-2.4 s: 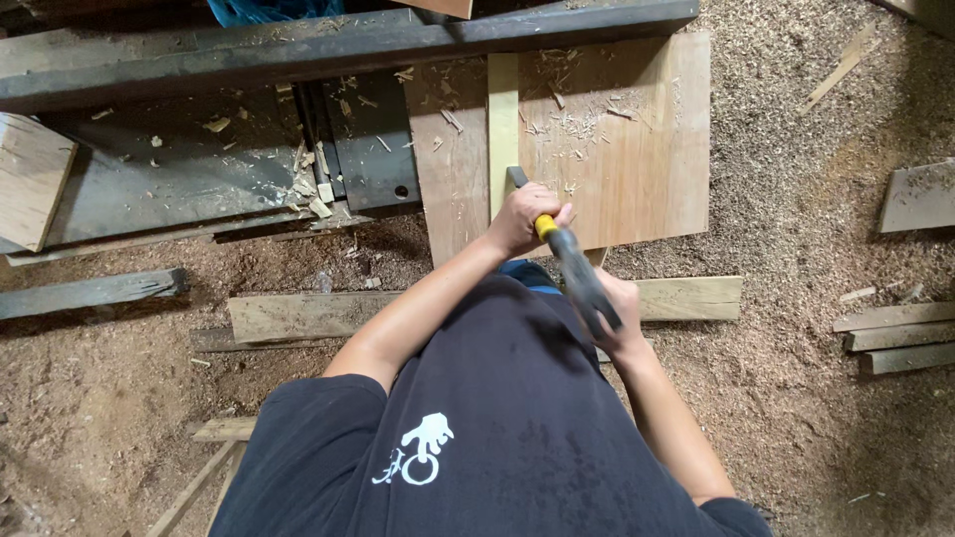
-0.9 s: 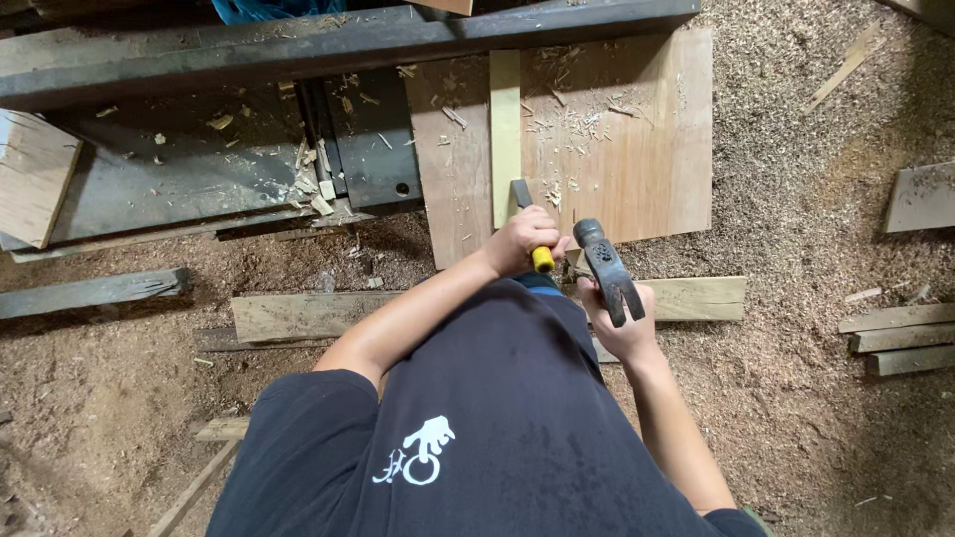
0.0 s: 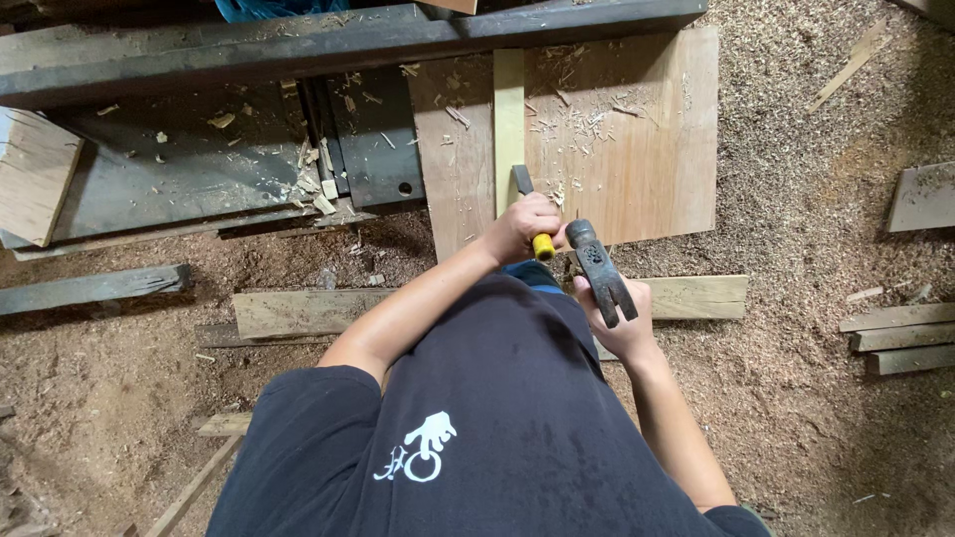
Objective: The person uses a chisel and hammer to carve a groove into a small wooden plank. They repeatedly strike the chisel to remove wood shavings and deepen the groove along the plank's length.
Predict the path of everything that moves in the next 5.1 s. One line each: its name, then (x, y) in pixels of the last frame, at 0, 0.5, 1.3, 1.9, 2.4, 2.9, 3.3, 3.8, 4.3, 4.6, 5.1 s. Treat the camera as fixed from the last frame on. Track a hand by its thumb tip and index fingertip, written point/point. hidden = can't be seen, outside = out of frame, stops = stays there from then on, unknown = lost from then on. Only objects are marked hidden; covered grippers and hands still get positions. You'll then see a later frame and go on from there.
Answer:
yellow-handled chisel: (533, 212) (532, 208) (535, 204) (533, 203) (538, 200) (533, 201) (519, 210) (514, 199) stops
claw hammer: (600, 270) (595, 273) (587, 275) (606, 254) (625, 251) (618, 247) (605, 242) (597, 248) (566, 289) (551, 284) (578, 321)
left hand: (564, 240)/(548, 238) (569, 223)/(546, 227) (572, 216)/(548, 224) (567, 221)/(548, 226) (573, 223)/(552, 225) (563, 214)/(547, 220) (544, 232)/(533, 232) (543, 217)/(523, 221) (548, 205)/(527, 218) (552, 206)/(529, 217) (554, 211)/(530, 223)
right hand: (577, 281)/(587, 290) (602, 300)/(589, 297) (594, 298)/(582, 291) (589, 281)/(585, 283) (607, 282)/(601, 272) (604, 272)/(602, 266) (597, 271)/(601, 272) (597, 279)/(590, 270) (570, 312)/(568, 293) stops

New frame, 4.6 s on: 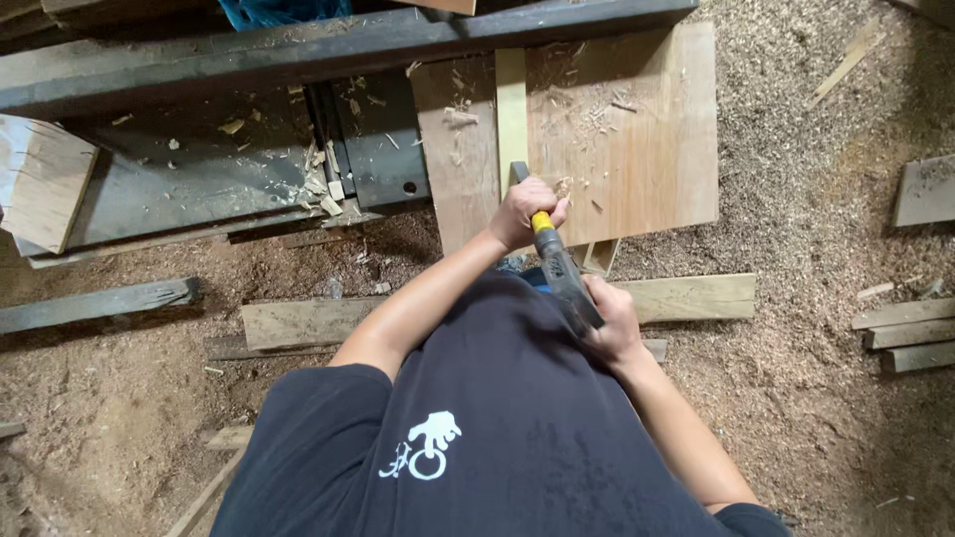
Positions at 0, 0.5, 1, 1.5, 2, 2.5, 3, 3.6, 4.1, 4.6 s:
yellow-handled chisel: (531, 197) (532, 203) (536, 217) (525, 208) (508, 214) (531, 210) stops
claw hammer: (566, 280) (594, 316) (572, 278) (571, 273) (581, 264) (592, 266) (588, 269) (588, 271) (596, 353) (552, 301)
left hand: (563, 205)/(541, 217) (565, 210)/(542, 222) (568, 243)/(562, 242) (547, 246)/(541, 227) (546, 233)/(529, 231) (559, 244)/(540, 237) (555, 243)/(540, 234) (556, 229)/(538, 230) (559, 219)/(539, 226) (559, 218)/(540, 225)
right hand: (573, 305)/(577, 288) (580, 305)/(577, 291) (583, 295)/(580, 296) (583, 293)/(577, 286) (591, 280)/(585, 279) (601, 282)/(590, 281) (595, 285)/(586, 282) (596, 288)/(590, 285) (580, 330)/(587, 317) (560, 311)/(560, 299)

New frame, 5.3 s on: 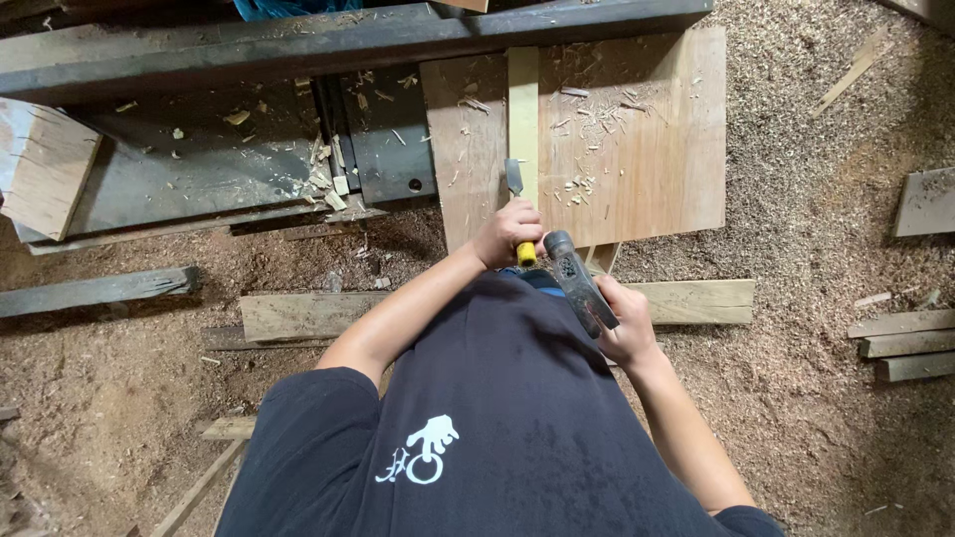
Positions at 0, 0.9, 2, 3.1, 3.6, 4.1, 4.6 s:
claw hammer: (579, 283) (575, 283) (561, 298) (578, 279) (576, 282) (585, 309) (602, 331)
left hand: (546, 249)/(531, 240) (553, 238)/(537, 237) (557, 217)/(538, 225) (556, 254)/(561, 245) (565, 236)/(545, 239) (567, 225)/(547, 232) (566, 222)/(545, 229)
right hand: (581, 298)/(585, 291) (577, 299)/(580, 289) (563, 315)/(564, 302) (587, 297)/(584, 294) (582, 299)/(579, 292) (582, 325)/(581, 307) (588, 311)/(592, 304)

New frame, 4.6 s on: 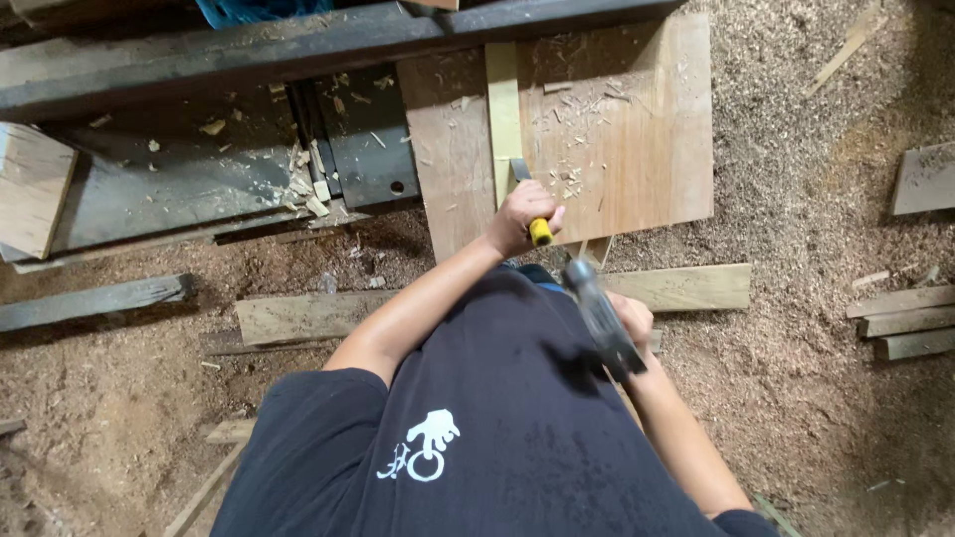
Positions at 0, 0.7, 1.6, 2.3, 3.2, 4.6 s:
claw hammer: (603, 319) (579, 269) (589, 272) (595, 258) (591, 255) (569, 272)
left hand: (561, 211)/(540, 220) (561, 229)/(551, 228) (566, 195)/(548, 205) (560, 242)/(557, 237) (554, 215)/(539, 215) (553, 235)/(544, 230)
right hand: (588, 300)/(592, 293) (582, 286)/(586, 275) (599, 279)/(603, 272) (600, 274)/(604, 264) (597, 270)/(600, 261) (589, 281)/(592, 265)

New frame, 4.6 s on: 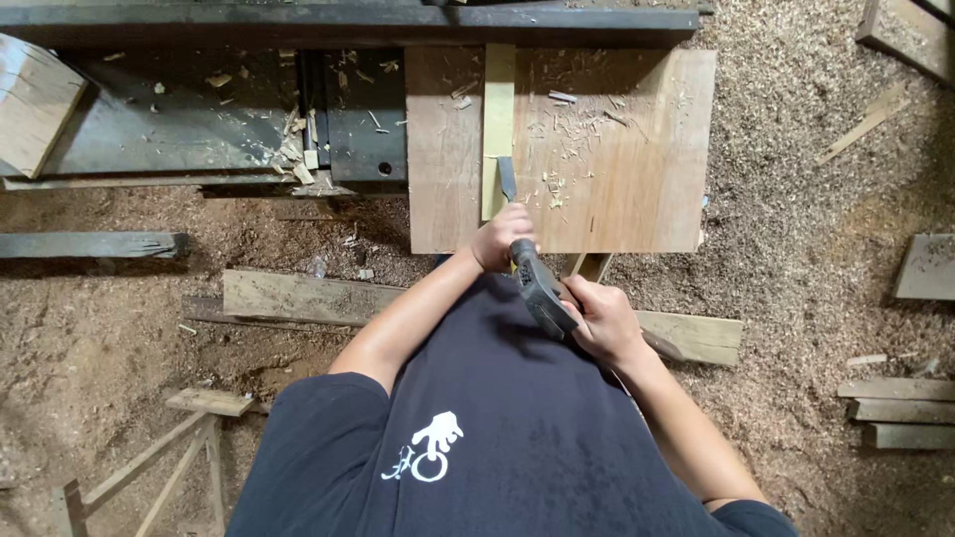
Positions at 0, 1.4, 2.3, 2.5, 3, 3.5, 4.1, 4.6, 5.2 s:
claw hammer: (540, 289) (536, 281) (537, 295) (546, 287) (543, 288) (529, 287) (523, 279) (522, 281) (526, 292)
left hand: (532, 252)/(524, 246) (532, 220)/(517, 223) (533, 254)/(524, 247) (531, 245)/(522, 238) (526, 233)/(510, 231) (523, 233)/(509, 231) (523, 228)/(509, 227) (525, 223)/(510, 222) (523, 216)/(510, 218)

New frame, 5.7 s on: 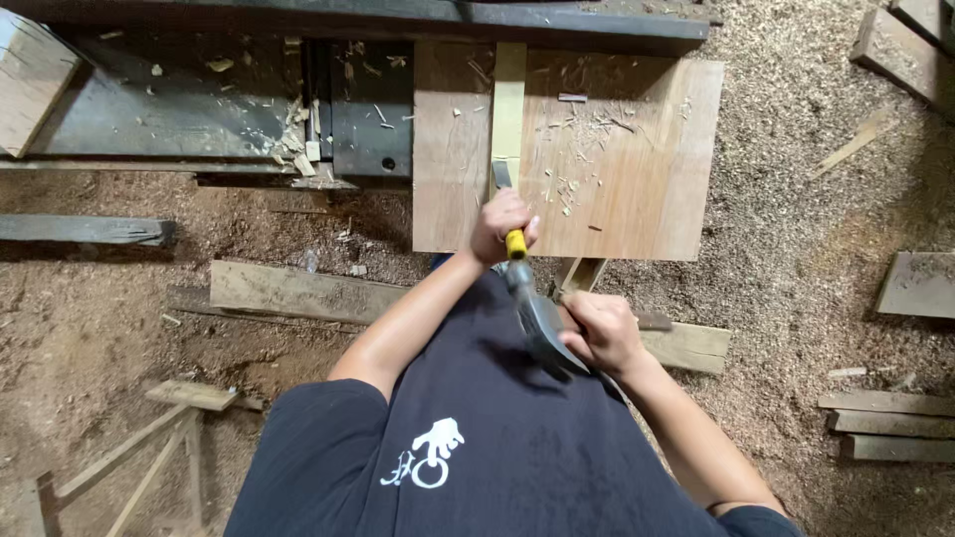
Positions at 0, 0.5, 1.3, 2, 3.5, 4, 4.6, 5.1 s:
claw hammer: (542, 322) (539, 288) (549, 293) (571, 278) (546, 271) (524, 274) (542, 276) (562, 308)
left hand: (536, 214)/(520, 224) (538, 210)/(519, 222) (532, 219)/(513, 225) (540, 235)/(519, 232) (535, 241)/(525, 232) (533, 201)/(518, 210) (538, 244)/(533, 241) (535, 211)/(519, 218)
right hand: (557, 331)/(566, 299) (558, 302)/(568, 289) (556, 307)/(566, 293) (573, 293)/(582, 282) (564, 287)/(573, 275) (540, 290)/(561, 285) (553, 290)/(566, 287) (566, 310)/(565, 293)

